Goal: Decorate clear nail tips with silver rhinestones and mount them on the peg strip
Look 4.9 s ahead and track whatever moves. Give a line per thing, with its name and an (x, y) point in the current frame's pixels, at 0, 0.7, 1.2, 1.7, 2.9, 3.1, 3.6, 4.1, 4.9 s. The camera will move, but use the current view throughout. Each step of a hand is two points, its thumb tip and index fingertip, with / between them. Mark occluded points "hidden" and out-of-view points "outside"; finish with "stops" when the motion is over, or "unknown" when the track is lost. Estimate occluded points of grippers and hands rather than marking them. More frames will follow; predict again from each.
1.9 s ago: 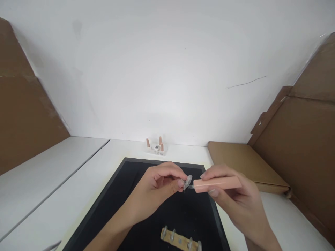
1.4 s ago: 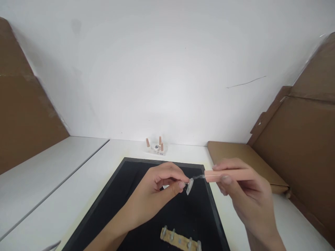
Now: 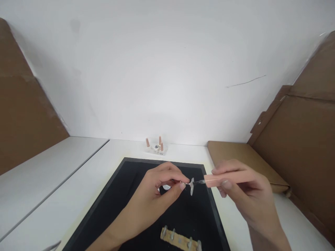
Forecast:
gel brush with pink handle: (226, 178) (222, 184) (224, 188) (223, 189) (221, 191) (221, 191) (222, 193) (223, 193) (228, 187)
left hand: (182, 182)/(192, 187) (185, 183)/(193, 183) (187, 181)/(193, 182) (188, 180)/(194, 182) (185, 178)/(190, 182) (185, 178)/(190, 183) (186, 177)/(190, 181) (185, 176)/(191, 179) (182, 177)/(190, 179)
right hand: (216, 178)/(213, 183) (212, 189)/(208, 185) (217, 191)/(213, 199) (220, 193)/(215, 210) (215, 193)/(205, 184) (215, 192)/(203, 183) (216, 194)/(199, 186) (216, 194)/(200, 192) (222, 189)/(210, 189)

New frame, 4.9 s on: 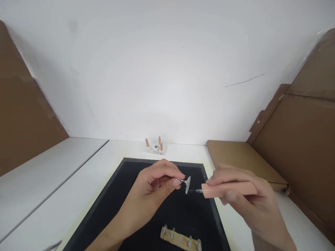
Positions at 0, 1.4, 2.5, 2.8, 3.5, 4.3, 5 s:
clear nail tip on a metal peg: (187, 184) (184, 181) (187, 184) (189, 183) (188, 187) (188, 188) (182, 170)
gel brush with pink handle: (226, 190) (222, 189) (220, 188) (218, 184) (218, 180) (217, 183) (216, 187)
left hand: (181, 179)/(188, 181) (177, 176)/(183, 180) (179, 180)/(190, 181) (179, 181)/(192, 182) (178, 184)/(189, 190) (179, 184)/(190, 189) (176, 171)/(180, 170)
right hand: (220, 192)/(208, 192) (215, 193)/(210, 194) (211, 186)/(210, 189) (210, 180)/(208, 186) (211, 176)/(208, 180) (210, 179)/(208, 183) (208, 184)/(203, 184)

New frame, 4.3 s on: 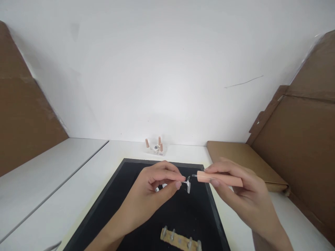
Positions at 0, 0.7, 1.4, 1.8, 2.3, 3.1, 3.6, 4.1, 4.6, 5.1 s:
clear nail tip on a metal peg: (188, 184) (183, 167) (183, 165) (182, 168) (183, 167) (181, 171) (179, 171) (184, 169) (183, 174) (184, 168)
gel brush with pink handle: (217, 178) (215, 182) (215, 184) (218, 180) (216, 183) (216, 179) (217, 179) (214, 185) (216, 182) (214, 186)
left hand: (180, 181)/(191, 185) (177, 168)/(181, 167) (176, 167)/(179, 164) (175, 169)/(178, 168) (176, 169)/(180, 167) (177, 170)/(179, 169) (179, 167)/(180, 168) (183, 166)/(183, 165) (182, 169)/(182, 168) (183, 165)/(184, 164)
right hand: (210, 175)/(207, 179) (208, 180)/(203, 180) (209, 183)/(201, 181) (211, 179)/(207, 176) (210, 181)/(203, 181) (210, 180)/(206, 178) (208, 178)/(205, 173) (208, 184)/(201, 183) (209, 180)/(204, 179) (210, 184)/(202, 186)

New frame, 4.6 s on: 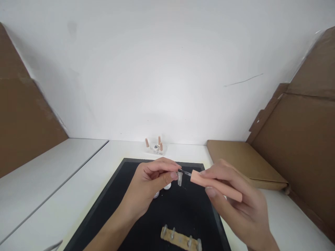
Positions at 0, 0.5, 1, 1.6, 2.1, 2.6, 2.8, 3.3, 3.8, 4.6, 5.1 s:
clear nail tip on a metal peg: (180, 177) (181, 171) (177, 173) (180, 170) (178, 165) (180, 171) (182, 172) (181, 171) stops
gel brush with pink handle: (214, 185) (211, 190) (218, 185) (208, 191) (212, 196) (214, 197) (211, 196) (215, 198) (216, 200) stops
left hand: (179, 172)/(179, 170) (179, 168)/(181, 167) (179, 172)/(180, 172) (182, 167)/(181, 167) (182, 164)/(181, 165) (183, 172)/(184, 177) (185, 171)/(186, 177) (183, 170)/(185, 171) (184, 170)/(185, 174) (181, 169)/(182, 171) (182, 169)/(183, 171)
right hand: (206, 184)/(201, 182) (208, 188)/(199, 191) (210, 184)/(207, 182) (204, 187)/(195, 188) (207, 192)/(197, 190) (209, 191)/(198, 186) (209, 192)/(195, 188) (209, 193)/(198, 189) (210, 191)/(200, 187) (211, 192)/(198, 191) (210, 193)/(199, 192)

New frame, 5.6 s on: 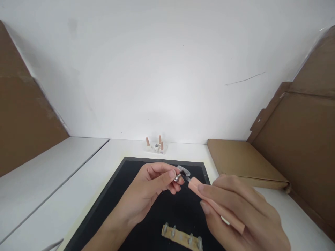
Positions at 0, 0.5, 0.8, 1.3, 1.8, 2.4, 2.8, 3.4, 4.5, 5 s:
gel brush with pink handle: (213, 203) (217, 203) (220, 205) (223, 209) (219, 206) (218, 200) (214, 199) (214, 202) (215, 203) (219, 202)
left hand: (181, 170)/(183, 177) (180, 172)/(183, 177) (179, 170)/(180, 176) (177, 168)/(178, 176) (178, 170)/(179, 177) (177, 171)/(178, 174) (181, 178)/(179, 180) (185, 177)/(181, 182) (183, 180)/(180, 183) (182, 181)/(177, 186)
right hand: (210, 193)/(195, 187) (212, 193)/(199, 188) (212, 196)/(202, 191) (215, 199)/(202, 194) (213, 196)/(199, 189) (210, 192)/(201, 184) (211, 193)/(200, 186) (211, 196)/(197, 188) (211, 197)/(198, 187) (213, 196)/(200, 187)

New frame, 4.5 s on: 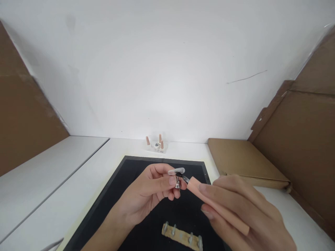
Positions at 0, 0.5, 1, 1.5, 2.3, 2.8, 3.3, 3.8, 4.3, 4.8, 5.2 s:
gel brush with pink handle: (215, 204) (219, 203) (218, 204) (220, 205) (223, 211) (221, 205) (227, 209) (219, 196) (217, 189) (219, 189) (224, 195)
left hand: (182, 179)/(178, 183) (180, 181)/(175, 186) (181, 180)/(175, 184) (178, 178)/(174, 180) (179, 177)/(176, 178) (179, 179)/(176, 181) (180, 178)/(176, 182) (184, 174)/(182, 176) (188, 181)/(185, 186) (186, 182)/(183, 186) (185, 179)/(184, 184)
right hand: (210, 197)/(197, 187) (212, 197)/(198, 187) (212, 196)/(198, 189) (211, 198)/(199, 189) (211, 199)/(200, 193) (214, 196)/(202, 192) (215, 197)/(204, 193) (212, 191)/(202, 188) (211, 187)/(199, 185) (212, 185)/(201, 185) (215, 190)/(204, 189)

